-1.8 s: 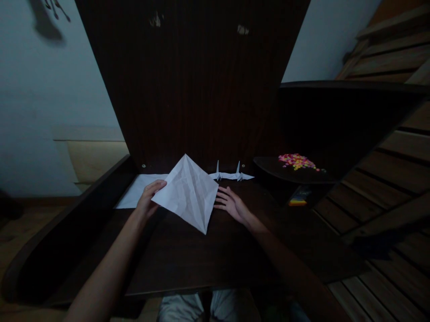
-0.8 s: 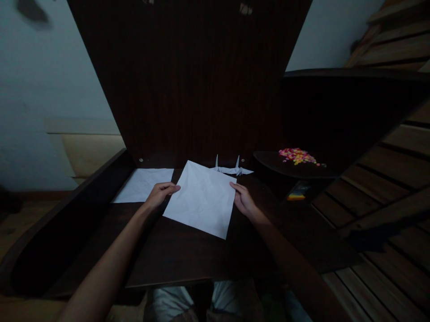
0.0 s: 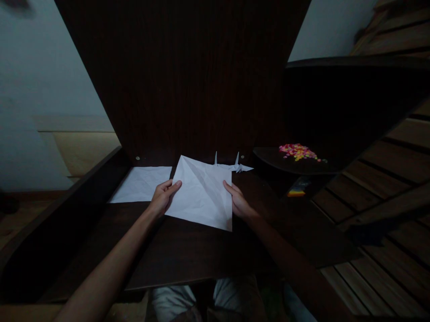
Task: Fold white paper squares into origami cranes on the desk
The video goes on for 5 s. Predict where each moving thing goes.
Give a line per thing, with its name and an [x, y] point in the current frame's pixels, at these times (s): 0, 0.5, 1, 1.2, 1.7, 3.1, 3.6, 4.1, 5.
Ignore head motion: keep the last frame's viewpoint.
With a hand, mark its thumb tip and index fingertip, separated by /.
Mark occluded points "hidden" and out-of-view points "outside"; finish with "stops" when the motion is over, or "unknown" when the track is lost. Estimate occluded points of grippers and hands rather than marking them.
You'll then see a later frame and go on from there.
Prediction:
white creased paper square: [202, 192] [193, 197] [198, 198] [201, 191] [204, 193] [212, 206] [205, 196] [203, 194] [196, 204]
left hand: [182, 184]/[183, 185] [182, 184]/[185, 182] [190, 190]/[187, 179] [193, 196]/[186, 177] [193, 194]/[188, 177] [182, 193]/[187, 191] [194, 194]/[195, 184] [200, 201]/[196, 187] [193, 196]/[197, 196]
right hand: [222, 183]/[219, 180] [209, 200]/[205, 190] [208, 204]/[203, 203] [211, 199]/[208, 196] [213, 198]/[213, 180] [226, 191]/[220, 192] [215, 196]/[217, 188] [214, 194]/[218, 191] [216, 194]/[211, 195]

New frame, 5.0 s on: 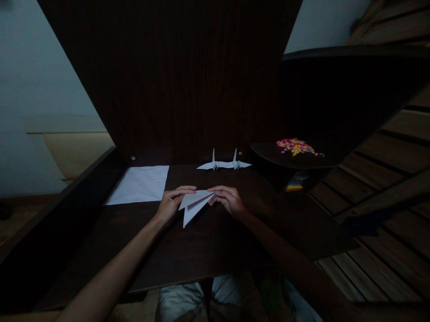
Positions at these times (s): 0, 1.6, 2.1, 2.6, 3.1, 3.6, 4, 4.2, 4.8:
white creased paper square: [194, 203] [204, 202] [210, 198] [211, 195] [211, 197] [206, 200] [205, 204] [203, 203] [199, 188]
left hand: [191, 195]/[195, 195] [212, 209]/[213, 214] [213, 213]/[214, 216] [212, 215]/[212, 215] [210, 214]/[209, 214] [196, 197]/[192, 202] [194, 192]/[191, 203] [190, 189]/[188, 202] [183, 184]/[181, 194]
right hand: [214, 192]/[209, 192] [207, 192]/[207, 196] [219, 182]/[218, 197] [223, 179]/[215, 188] [216, 190]/[215, 187] [208, 200]/[207, 200] [210, 196]/[210, 205] [207, 201]/[207, 209] [206, 197]/[207, 200]

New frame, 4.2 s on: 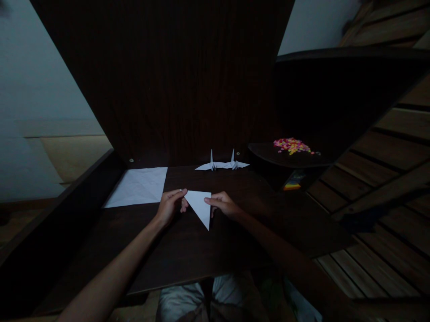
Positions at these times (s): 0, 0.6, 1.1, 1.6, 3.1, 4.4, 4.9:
white creased paper square: [201, 204] [197, 189] [199, 185] [192, 196] [201, 188] [207, 194] [203, 193]
left hand: [188, 190]/[186, 203] [181, 186]/[180, 195] [180, 184]/[184, 192] [198, 198]/[194, 208] [197, 202]/[201, 195] [203, 207]/[208, 202] [198, 199]/[194, 183]
right hand: [205, 202]/[205, 210] [204, 197]/[206, 201] [208, 191]/[210, 194] [202, 200]/[205, 208] [203, 200]/[206, 195] [203, 201]/[205, 208] [207, 202]/[207, 210]

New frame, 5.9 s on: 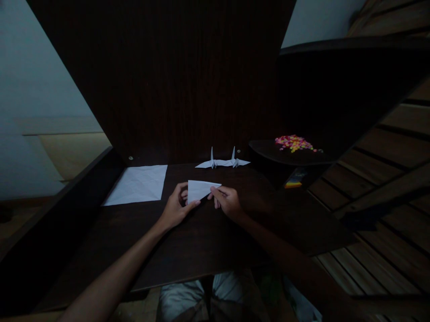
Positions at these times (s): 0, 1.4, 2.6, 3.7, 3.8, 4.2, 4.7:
left hand: [199, 202]/[193, 186] [183, 185]/[183, 191] [193, 194]/[194, 189] [192, 194]/[190, 190] [192, 194]/[190, 190] [193, 194]/[187, 187] [200, 202]/[198, 195]
right hand: [211, 189]/[209, 199] [205, 197]/[208, 199] [209, 190]/[209, 194] [212, 188]/[211, 189] [210, 192]/[210, 192] [212, 190]/[214, 198] [212, 190]/[216, 206]

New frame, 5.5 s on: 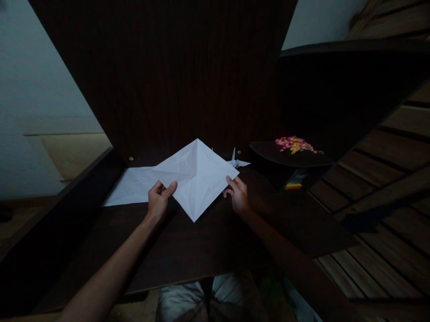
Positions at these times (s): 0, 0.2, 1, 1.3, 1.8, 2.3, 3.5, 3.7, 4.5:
white creased paper square: [196, 178] [199, 177] [204, 186] [206, 183] [202, 177] [204, 183] [205, 191] [203, 197] [190, 191]
left hand: [177, 183]/[172, 186] [184, 187]/[179, 185] [159, 177]/[174, 176] [184, 192]/[179, 177] [178, 188]/[176, 181] [180, 189]/[180, 184] [178, 191]/[173, 169] [182, 193]/[183, 183] [174, 186]/[175, 180]
right hand: [226, 178]/[224, 177] [221, 181]/[221, 178] [223, 184]/[222, 179] [222, 182]/[222, 178] [229, 175]/[226, 173] [231, 175]/[230, 172] [224, 188]/[220, 181] [221, 189]/[217, 180] [218, 212]/[219, 169]

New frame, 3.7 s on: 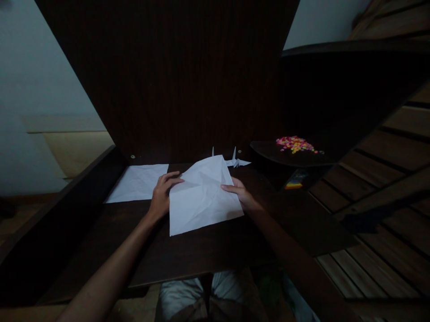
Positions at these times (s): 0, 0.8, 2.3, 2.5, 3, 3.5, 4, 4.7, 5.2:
white creased paper square: [204, 195] [191, 189] [202, 188] [201, 188] [199, 192] [197, 192] [195, 192] [197, 197] [196, 198]
left hand: [184, 191]/[184, 181] [175, 184]/[177, 178] [188, 191]/[188, 183] [189, 194]/[192, 189] [190, 208]/[196, 208] [194, 203]/[192, 207] [194, 204]/[198, 198] [200, 209]/[205, 197] [200, 215]/[204, 205]
right hand: [222, 188]/[218, 179] [219, 210]/[220, 168] [215, 187]/[218, 197] [213, 189]/[216, 199] [212, 211]/[205, 200] [207, 206]/[204, 198] [206, 208]/[201, 199] [213, 200]/[203, 192] [210, 201]/[200, 192]

